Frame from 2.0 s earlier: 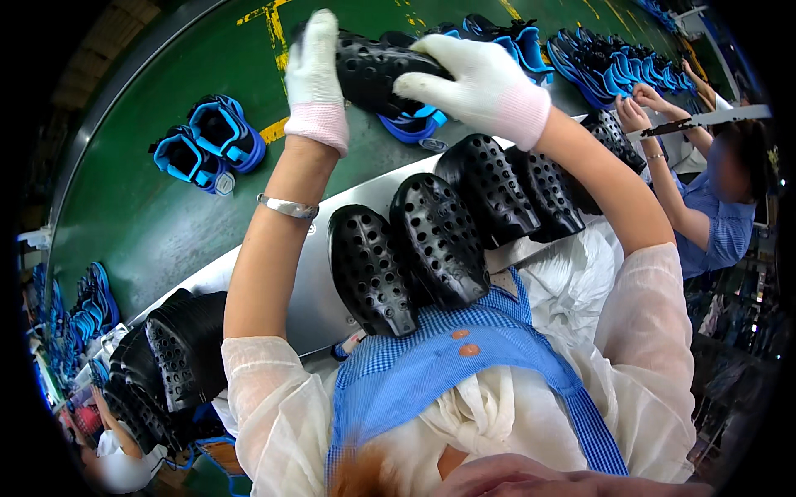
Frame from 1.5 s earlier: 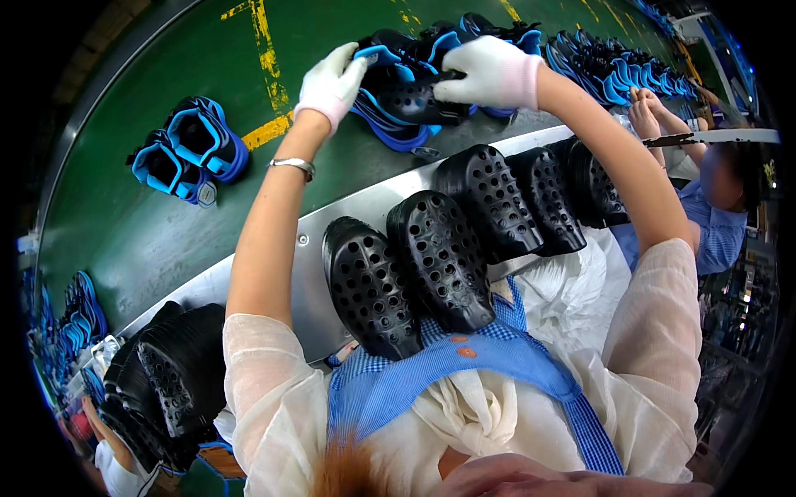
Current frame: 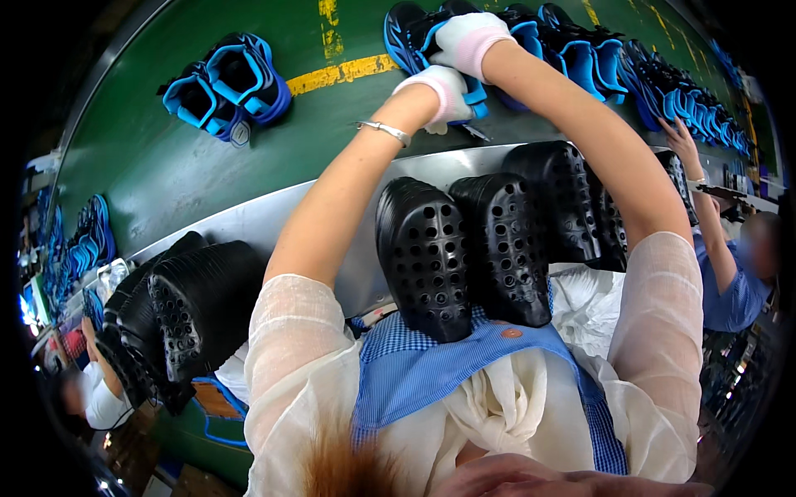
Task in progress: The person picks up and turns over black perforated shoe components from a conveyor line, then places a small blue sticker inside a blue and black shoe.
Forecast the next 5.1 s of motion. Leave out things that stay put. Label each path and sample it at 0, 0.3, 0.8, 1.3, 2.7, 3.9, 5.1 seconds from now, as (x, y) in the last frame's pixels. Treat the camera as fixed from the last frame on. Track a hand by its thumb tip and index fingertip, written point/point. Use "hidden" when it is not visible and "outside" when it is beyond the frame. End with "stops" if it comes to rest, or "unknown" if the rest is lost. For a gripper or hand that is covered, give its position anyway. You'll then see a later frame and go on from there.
black perforated shoe insert: hidden hidden hidden (678, 212) (697, 174) (527, 81) hidden
blue and black sneaker: (420, 52) (414, 53) (408, 58) (384, 65) (374, 65) stops
blue and black sneaker: (491, 53) (491, 53) (491, 53) (491, 53) (491, 53) (468, 51) (457, 50)
left hand: (474, 111)/(454, 106) (465, 111)/(452, 99) (426, 106)/(413, 105) (376, 60)/(350, 46) (499, 58)/(488, 23) (498, 106)/(495, 89) (491, 114)/(473, 102)
right hand: (437, 55)/(451, 49) (436, 54)/(437, 46) (528, 80)/(539, 76) (700, 232)/(704, 225) (701, 217)/(716, 196) (558, 82)/(567, 78) (485, 67)/(480, 60)

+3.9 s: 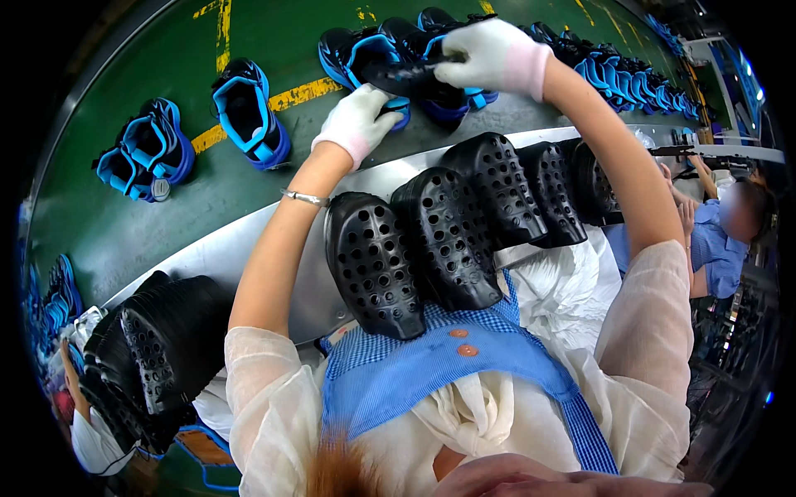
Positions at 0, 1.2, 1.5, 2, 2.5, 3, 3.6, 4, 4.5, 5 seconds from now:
black perforated shoe insert: (599, 184) (599, 184) (599, 184) (599, 184) (599, 184) (599, 184) (617, 179) (627, 187) (588, 123) (407, 92)
blue and black sneaker: (361, 68) (353, 70) (352, 69) (351, 71) (350, 79) (301, 88) (287, 84) (295, 83) stops
left hand: (398, 115)/(395, 99) (397, 125)/(381, 118) (395, 124)/(379, 122) (391, 128)/(375, 116) (388, 94)/(360, 102) (332, 108)/(314, 103) (291, 118)/(282, 107) (444, 112)/(440, 83) (461, 70)/(441, 52) (391, 38)/(412, 40)
right hand: (443, 71)/(460, 65) (382, 80)/(379, 74) (391, 83)/(390, 77) (361, 81)/(369, 73) (521, 128)/(527, 122) (661, 182)/(662, 176) (633, 223)/(642, 201) (634, 231)/(643, 212) (622, 189)/(641, 159) (448, 133)/(463, 104)

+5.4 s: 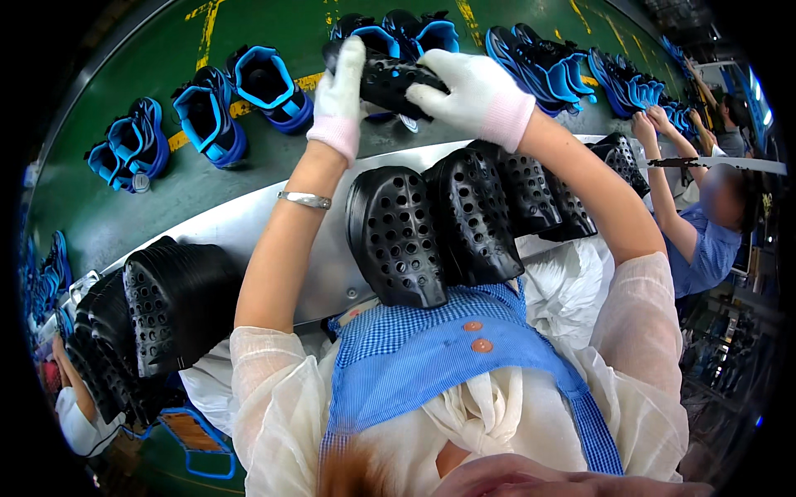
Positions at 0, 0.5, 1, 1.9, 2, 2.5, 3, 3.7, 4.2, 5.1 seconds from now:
black perforated shoe insert: (392, 81) (381, 59) hidden hidden hidden hidden hidden hidden hidden hidden
black perforated shoe insert: hidden hidden hidden hidden hidden (630, 194) (630, 194) (630, 196) (675, 171) (445, 90)
blue and black sneaker: (369, 41) (366, 63) (362, 69) (359, 66) (377, 59) (354, 72) (327, 69) stops
blue and black sneaker: (427, 35) (427, 35) (427, 35) (427, 35) (427, 35) (427, 35) (427, 35) (412, 76) (421, 66) (421, 66)
left hand: (355, 43)/(370, 55) (409, 106)/(401, 94) (403, 119)/(394, 115) (396, 118)/(388, 112) (410, 114)/(395, 107) (373, 109)/(352, 109) (411, 100)/(413, 76) (423, 107)/(400, 115) (422, 92)/(415, 86) (441, 83)/(443, 87)
right hand: (412, 96)/(435, 84) (392, 58)/(410, 53) (375, 79)/(384, 75) (389, 80)/(384, 76) (392, 82)/(399, 81) (663, 172)/(664, 167) (642, 199)/(654, 191) (639, 201)/(651, 190) (669, 190)/(684, 182) (476, 111)/(486, 102)

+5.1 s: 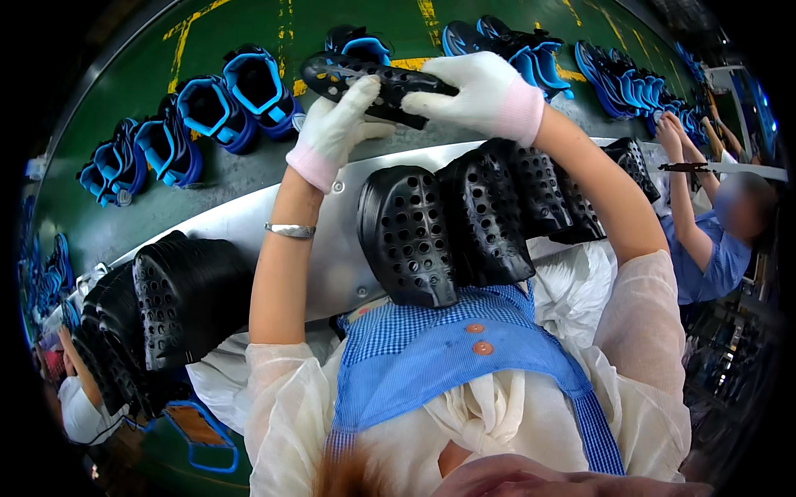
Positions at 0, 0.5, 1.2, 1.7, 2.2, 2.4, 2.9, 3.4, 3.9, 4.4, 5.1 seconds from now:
black perforated shoe insert: (379, 87) (394, 67) hidden hidden hidden hidden hidden hidden hidden hidden hidden
blue and black sneaker: (361, 52) (357, 70) (348, 71) (348, 71) (355, 78) (358, 75) (353, 80) (354, 79) (362, 88) (331, 75) (331, 75)
blue and black sneaker: (485, 47) (485, 47) (485, 47) (485, 47) (485, 47) (485, 47) (485, 47) (485, 47) (485, 47) (485, 47) (490, 82)
left hand: (372, 81)/(385, 83) (399, 107)/(389, 91) (399, 116)/(381, 128) (395, 116)/(379, 126) (395, 122)/(380, 132) (399, 119)/(383, 130) (395, 124)/(377, 125) (398, 129)/(377, 133) (383, 122)/(367, 125) (434, 83)/(431, 56) (499, 119)/(496, 100)
right hand: (410, 105)/(430, 93) (408, 58)/(440, 57) (370, 80)/(367, 75) (383, 81)/(382, 77) (375, 74)/(395, 72) (374, 90)/(394, 67) (366, 82)/(374, 72) (354, 93)/(369, 80) (618, 106)/(598, 86) (664, 237)/(668, 221) (658, 229)/(666, 206)

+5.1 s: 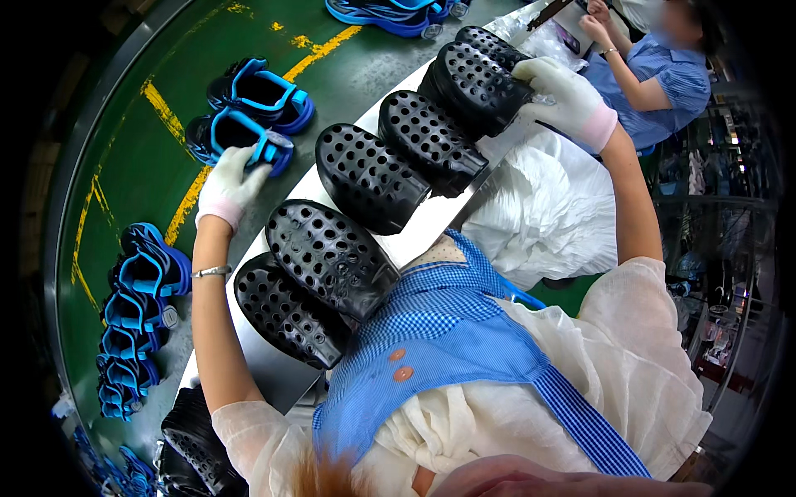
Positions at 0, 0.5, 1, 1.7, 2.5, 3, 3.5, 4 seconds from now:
black perforated shoe insert: (479, 81) (496, 71) (258, 151) (213, 154) (230, 153) hidden hidden hidden
blue and black sneaker: (240, 139) (213, 173) (154, 216) (154, 216) (230, 190) (202, 193) (210, 186) (216, 189)
left hand: (265, 169)/(256, 149) (230, 202)/(224, 185) (132, 206)/(187, 142) (151, 188)/(161, 172) (197, 155)/(191, 166) (266, 195)/(259, 186) (281, 182)/(274, 188) (278, 185)/(269, 194)
right hand: (527, 109)/(519, 73) (538, 113)/(530, 79) (297, 176)/(255, 139) (208, 180)/(223, 145) (230, 170)/(240, 151) (238, 178)/(244, 164) (242, 169)/(239, 165) (241, 162)/(238, 162)

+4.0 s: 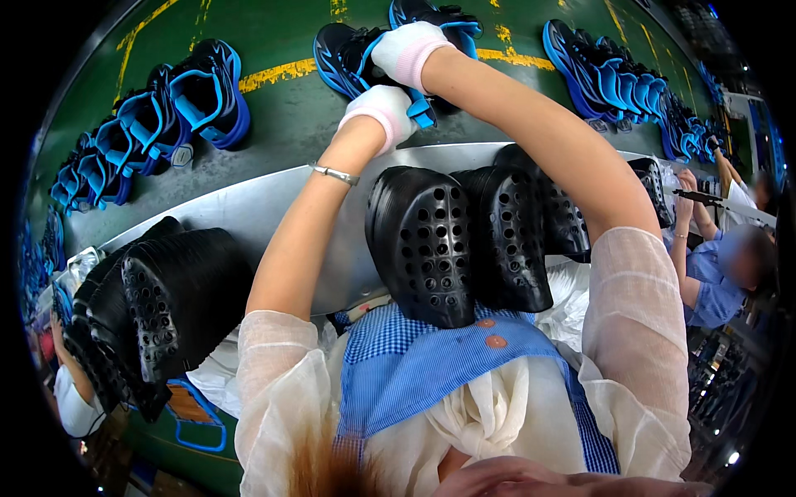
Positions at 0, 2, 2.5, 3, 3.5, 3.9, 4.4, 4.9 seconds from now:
black perforated shoe insert: hidden (631, 207) (657, 150) (445, 93) (462, 88) (440, 46) hidden hidden
blue and black sneaker: (361, 67) (287, 58) stops
blue and black sneaker: (442, 22) (442, 22) (456, 62) (423, 33) (423, 33) (408, 37) (400, 34) (399, 35)
left hand: (413, 116)/(394, 115) (351, 56)/(378, 25) (434, 84)/(436, 58) (423, 63)/(451, 56) (441, 94)/(431, 75) (430, 84)/(429, 69) (438, 100)/(417, 100) (436, 98)/(414, 97)
right hand: (402, 66)/(394, 62) (649, 223)/(663, 213) (661, 188)/(682, 174) (493, 120)/(509, 86) (495, 100)/(515, 93) (448, 35)/(478, 34) (421, 55)/(417, 49) (416, 50)/(418, 48)

